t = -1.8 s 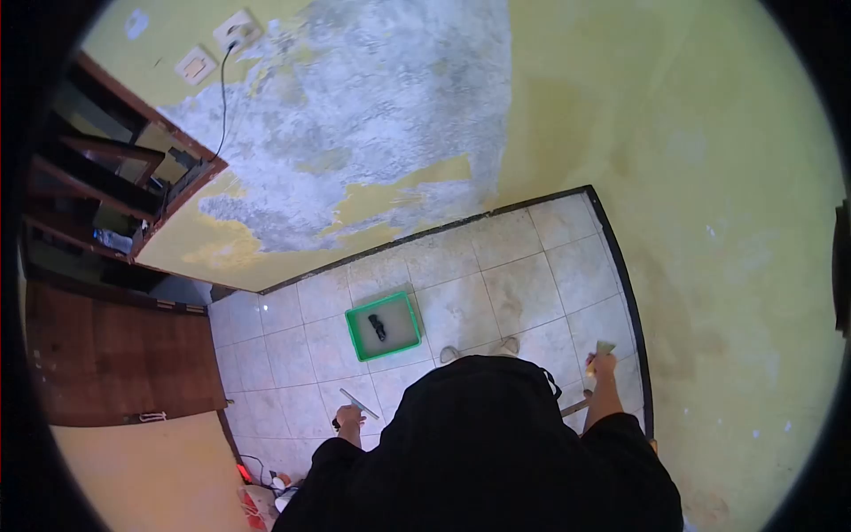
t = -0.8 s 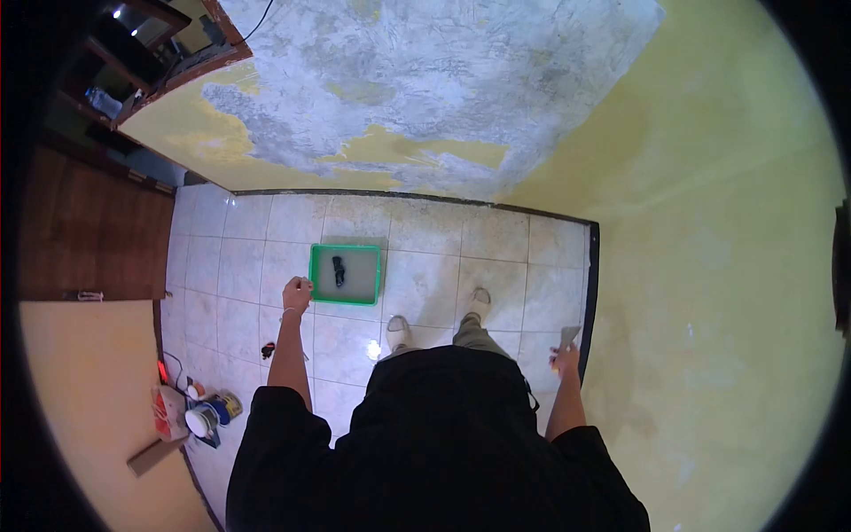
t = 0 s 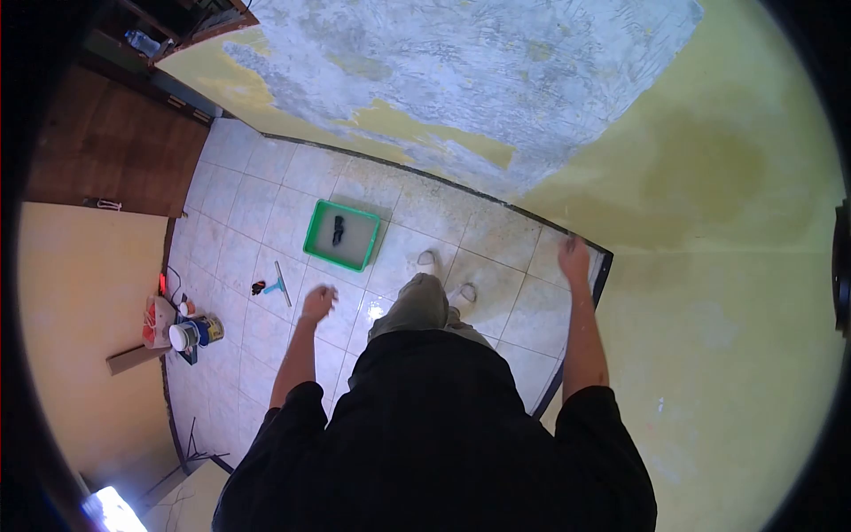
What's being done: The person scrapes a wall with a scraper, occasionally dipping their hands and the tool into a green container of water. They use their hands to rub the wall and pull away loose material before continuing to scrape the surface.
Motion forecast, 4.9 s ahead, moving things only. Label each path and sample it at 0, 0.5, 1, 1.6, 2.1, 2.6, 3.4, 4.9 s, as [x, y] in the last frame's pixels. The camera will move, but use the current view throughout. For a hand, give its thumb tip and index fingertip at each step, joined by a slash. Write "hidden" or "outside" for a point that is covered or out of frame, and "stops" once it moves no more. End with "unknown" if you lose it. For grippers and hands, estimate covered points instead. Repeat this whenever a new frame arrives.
metal scraper with yellow handle: [572, 239] [583, 259] [591, 275] [609, 253] [622, 237] [571, 256] [505, 222] [505, 216]
left hand: [333, 287]/[335, 295] [342, 320]/[350, 326] [368, 226]/[371, 236] [398, 331]/[405, 335] [404, 268]/[406, 273] [451, 369]/[455, 374] [429, 346]/[435, 349] [438, 359]/[444, 364]
right hand: [561, 237]/[569, 242] [549, 367]/[550, 376] [583, 278]/[582, 291] [604, 312]/[608, 320] [624, 246]/[626, 248] [573, 260]/[577, 259] [510, 228]/[511, 227] [511, 219]/[513, 217]

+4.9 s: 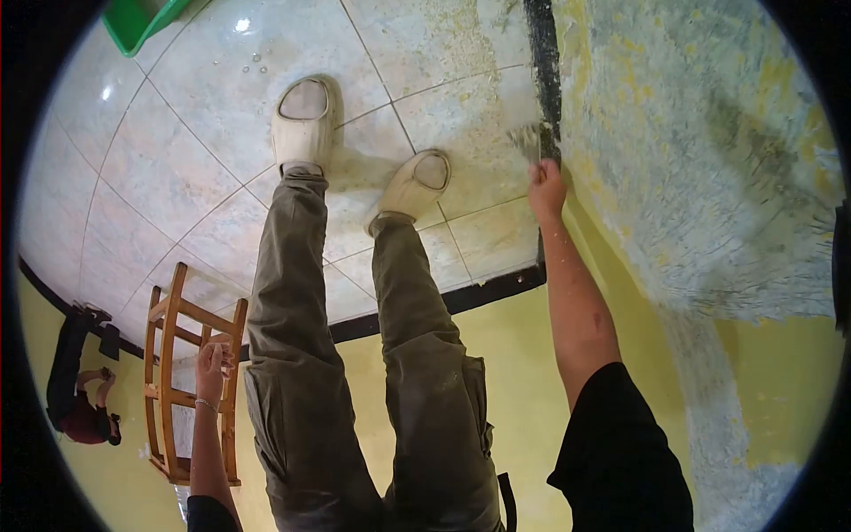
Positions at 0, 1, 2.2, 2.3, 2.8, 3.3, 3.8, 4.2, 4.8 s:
metal scraper with yellow handle: [531, 148] hidden hidden [493, 51] [435, 136] [427, 111] [417, 83] outside [514, 236]
right hand: [532, 166]/[538, 166] [518, 8]/[534, 16] outside [493, 71]/[503, 78] [435, 148]/[442, 153] unknown

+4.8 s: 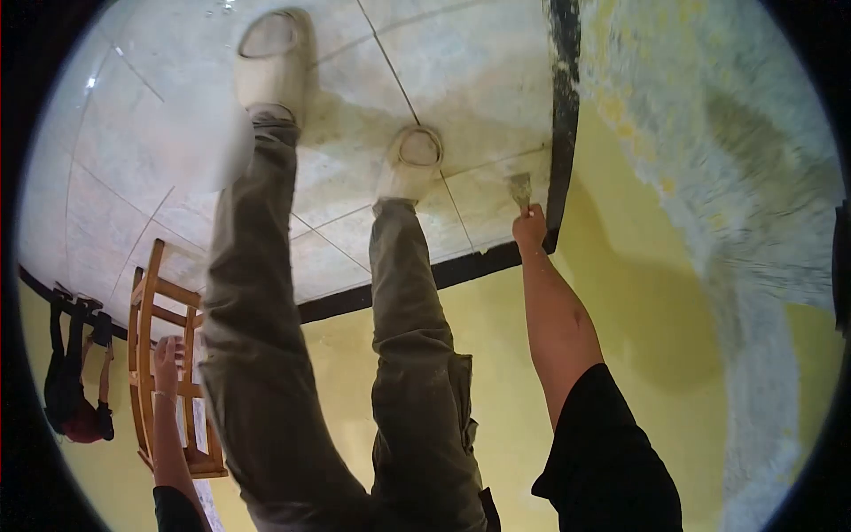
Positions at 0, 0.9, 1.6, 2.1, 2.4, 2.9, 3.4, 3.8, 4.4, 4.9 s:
metal scraper with yellow handle: [521, 196] [531, 73] outside outside outside outside outside outside outside outside
left hand: [172, 334]/[181, 336] [136, 256]/[148, 257] [266, 140]/[259, 128] unknown
right hand: [523, 207]/[526, 208] [536, 95]/[535, 90] outside outside outside outside outside/[434, 5] outside outside outside

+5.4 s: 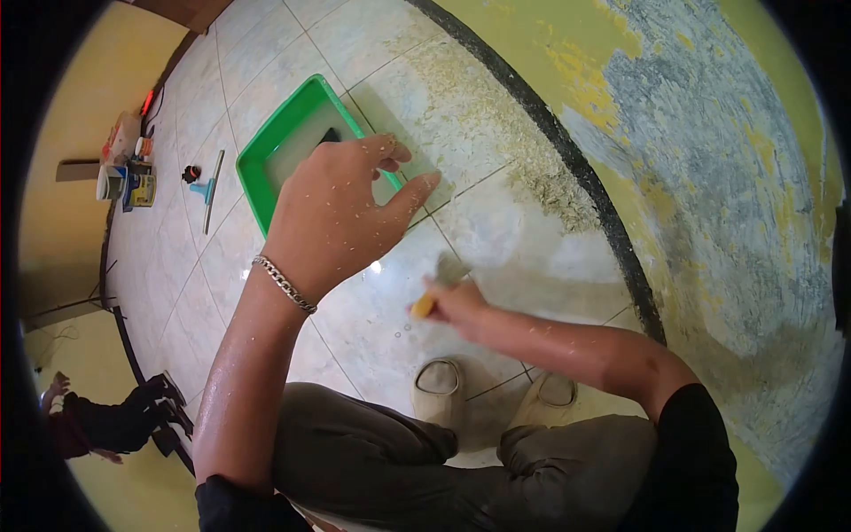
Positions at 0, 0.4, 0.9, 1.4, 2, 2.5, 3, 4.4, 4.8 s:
metal scraper with yellow handle: [437, 287] [482, 180] [514, 157] [442, 176] [393, 146] [444, 131] [470, 96] [430, 198] [512, 148]
left hand: [426, 181]/[398, 167] [391, 196]/[361, 178] [453, 122]/[422, 115] [518, 42]/[493, 25] [287, 118]/[280, 119] [269, 141]/[264, 145] [286, 143]/[281, 151] [331, 141]/[324, 150] [395, 159]/[379, 150]
right hand: [429, 267]/[431, 282] [466, 173]/[462, 189] [500, 153]/[505, 162] [505, 151]/[510, 141] [420, 132]/[417, 130] [431, 112]/[432, 110] [466, 78]/[466, 76] [451, 182]/[452, 178] [526, 130]/[527, 131]

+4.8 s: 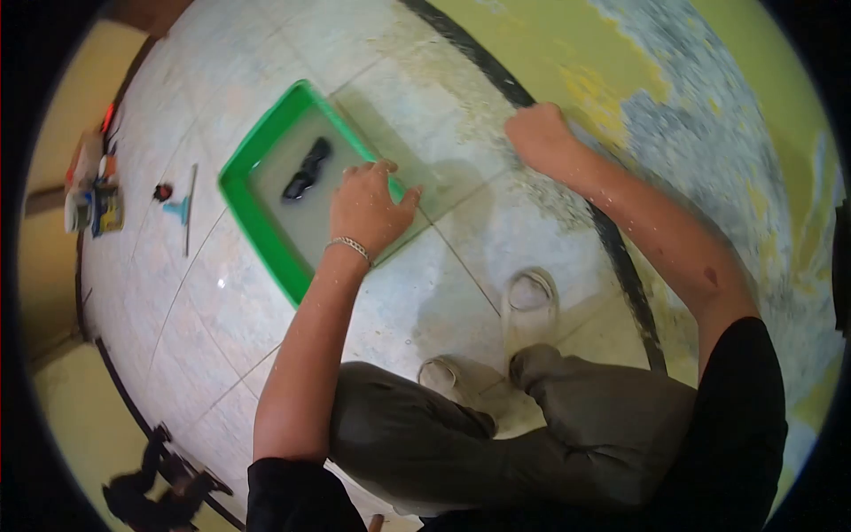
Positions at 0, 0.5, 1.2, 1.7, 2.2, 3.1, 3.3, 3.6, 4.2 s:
metal scraper with yellow handle: [519, 161] [603, 296] [614, 304] [603, 277] [606, 299] [584, 222] [577, 202] [577, 219] [575, 246]
left hand: [414, 182]/[393, 171] [428, 231]/[441, 187] [416, 216]/[424, 174] [416, 211]/[411, 166] [412, 211]/[405, 168] stops
right hand: [532, 144]/[533, 144] [612, 315]/[619, 313] [618, 321]/[622, 321] [609, 288]/[613, 290] [612, 320]/[617, 304] [588, 233]/[591, 222] [586, 211]/[585, 209] [579, 191]/[578, 193] [587, 264]/[592, 257]

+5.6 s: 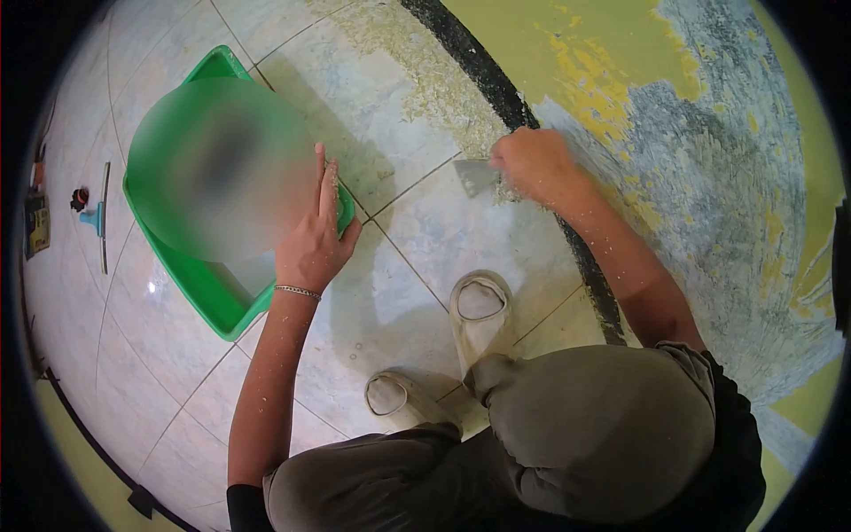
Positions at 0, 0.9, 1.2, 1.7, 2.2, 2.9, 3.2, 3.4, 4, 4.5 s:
metal scraper with yellow handle: [481, 172] [441, 84] [422, 83] [376, 53] [355, 29] [353, 3] outside [300, 8] outside outside
right hand: [504, 162]/[513, 162] [451, 66]/[461, 63] [439, 57]/[444, 55] [396, 25]/[401, 25] outside outside outside outside outside outside

